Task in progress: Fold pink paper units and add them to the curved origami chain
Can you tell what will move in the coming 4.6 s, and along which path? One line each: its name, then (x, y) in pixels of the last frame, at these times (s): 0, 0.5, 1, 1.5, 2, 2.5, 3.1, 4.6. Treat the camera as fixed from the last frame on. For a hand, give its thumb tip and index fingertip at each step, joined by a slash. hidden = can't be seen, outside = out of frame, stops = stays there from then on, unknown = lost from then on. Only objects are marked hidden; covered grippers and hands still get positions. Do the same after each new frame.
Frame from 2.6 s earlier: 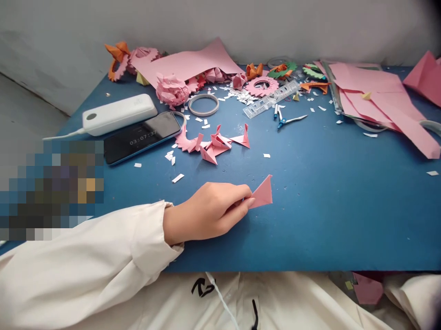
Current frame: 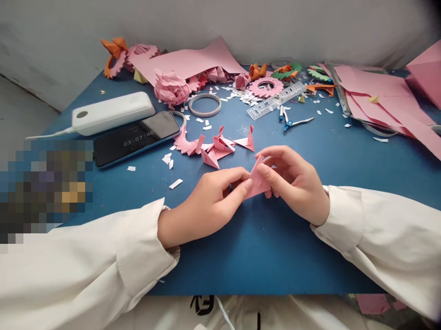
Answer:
folded pink paper unit: (258, 179) (256, 190) (260, 188) (257, 178) (254, 172) (255, 180) (247, 185) (252, 188)
left hand: (253, 183)/(248, 199) (252, 183)/(243, 203) (251, 185)/(245, 203) (253, 182)/(252, 196) (251, 176)/(248, 197) (252, 179)/(257, 193) (249, 182)/(253, 198) (241, 186)/(249, 195)
right hand: (260, 171)/(258, 163) (257, 174)/(256, 177) (260, 174)/(261, 178) (256, 176)/(255, 181) (259, 178)/(259, 150) (261, 179)/(255, 177) (252, 196)/(242, 185) (253, 195)/(278, 205)

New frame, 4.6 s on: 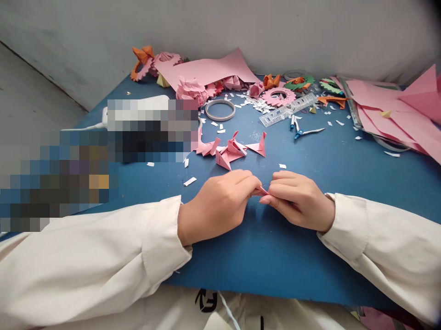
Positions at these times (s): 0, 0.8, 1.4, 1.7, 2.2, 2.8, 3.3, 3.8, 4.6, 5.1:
folded pink paper unit: (263, 192) (258, 179) (258, 189) (266, 173) hidden hidden hidden (282, 174) stops
curved pink origami chain: (202, 147) (202, 147) (202, 147) (202, 147) (202, 147) (202, 147) (226, 163) (257, 198) stops
thin roll of double-sided tape: (220, 110) (220, 110) (220, 110) (220, 110) (220, 110) (221, 110) (228, 94) (263, 166) (267, 169) (276, 197)
folded pink paper unit: (223, 159) (235, 155) (243, 152) (269, 151) stops
folded pink paper unit: (236, 148) (249, 142) (254, 147) (256, 147) hidden hidden (285, 142) stops
folded pink paper unit: (259, 147) (267, 156) (273, 170) (274, 157) hidden hidden (300, 159) stops
left hand: (252, 189)/(259, 198) (264, 185)/(269, 150) (239, 162)/(237, 159) (228, 165)/(231, 166) (236, 164)/(241, 153) (216, 121)/(224, 121) (238, 118)/(237, 119) (259, 165)/(264, 168) (270, 190)/(271, 196) unknown
right hand: (264, 199)/(286, 210) (260, 173)/(268, 135) (258, 201)/(256, 151) (264, 177)/(257, 170) (250, 150)/(253, 148) (261, 144)/(263, 143) (240, 202)/(230, 184) (282, 187)/(281, 176) (285, 204)/(278, 197) (297, 218)/(294, 230)

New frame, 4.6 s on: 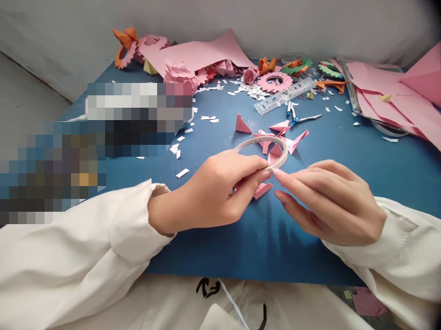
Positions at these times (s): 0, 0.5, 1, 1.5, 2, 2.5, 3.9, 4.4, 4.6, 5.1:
curved pink origami chain: (260, 190) (260, 190) (260, 190) (245, 182) (264, 162) (254, 202) (245, 198) stops
thin roll of double-sided tape: (261, 154) (271, 182) (232, 124) (225, 134) (217, 144) stops
small piece of double-sided tape: hidden (290, 203) (275, 208) (254, 173) (299, 125) (275, 178) (265, 168) (264, 169) (264, 169) (276, 165)
right hand: (281, 190)/(272, 182) (293, 203)/(289, 214) (275, 232)/(269, 234) (273, 192)/(250, 181) (286, 169)/(306, 120) (286, 179)/(279, 178) (287, 200)/(269, 169) (288, 202)/(267, 171) (286, 202)/(266, 171) (288, 207)/(278, 165)

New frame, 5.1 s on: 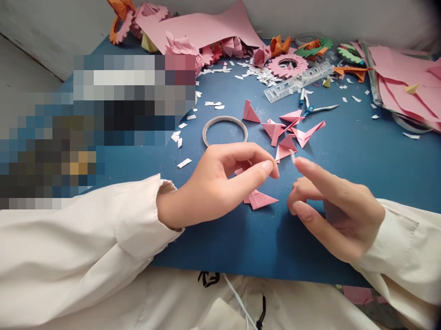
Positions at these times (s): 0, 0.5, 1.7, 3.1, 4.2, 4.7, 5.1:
curved pink origami chain: (254, 195) (254, 195) (254, 195) (252, 179) stops
small piece of double-sided tape: (294, 159) (277, 159) (280, 155) (270, 197) hidden hidden hidden
left hand: (274, 164)/(277, 182) (283, 166)/(287, 181) (268, 170)/(279, 182) (249, 186)/(249, 190) (255, 201)/(248, 200) (257, 201)/(248, 201) (255, 201)/(242, 204)
right hand: (301, 205)/(302, 158) (295, 204)/(284, 164) (300, 203)/(287, 149) (307, 218)/(271, 202) (286, 213)/(261, 205) stops

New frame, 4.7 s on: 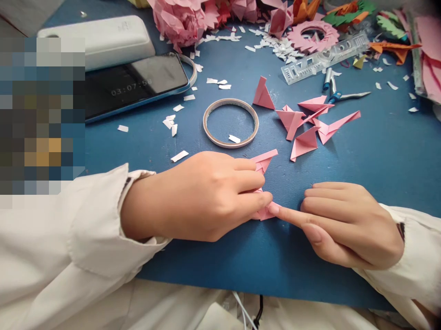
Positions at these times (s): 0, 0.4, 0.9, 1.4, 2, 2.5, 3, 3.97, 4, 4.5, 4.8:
left hand: (270, 211)/(256, 207) (268, 211)/(249, 209) (268, 212)/(252, 207) (268, 209)/(255, 204) (260, 219)/(253, 213) (259, 215)/(247, 210) (259, 216)/(240, 213) (257, 218)/(240, 213) (257, 219)/(239, 213) (260, 215)/(243, 211) (261, 217)/(241, 213)
right hand: (302, 227)/(270, 212) (302, 226)/(270, 211) (302, 226)/(272, 213) (300, 223)/(273, 214) (297, 222)/(275, 215) (294, 227)/(271, 206) (294, 234)/(277, 216) (301, 236)/(277, 218) (301, 236)/(277, 218) (301, 235)/(279, 218) (297, 232)/(281, 219)

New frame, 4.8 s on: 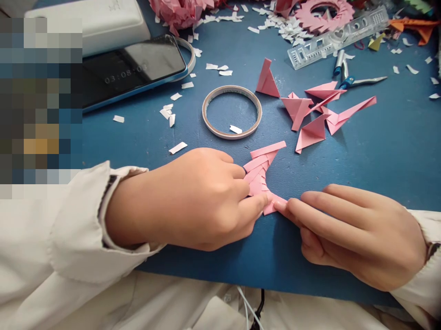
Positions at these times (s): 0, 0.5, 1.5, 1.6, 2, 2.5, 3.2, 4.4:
left hand: (263, 212)/(242, 207) (261, 213)/(247, 205) (265, 215)/(255, 205) (264, 215)/(256, 203) (265, 213)/(257, 203) (265, 214)/(257, 204) (262, 213)/(250, 204) (256, 208)/(261, 203)
right hand: (301, 228)/(284, 214) (300, 230)/(280, 212) (297, 236)/(280, 210) (297, 236)/(281, 210) (299, 237)/(282, 212) (299, 238)/(282, 212) (300, 236)/(284, 212) (342, 203)/(310, 180)

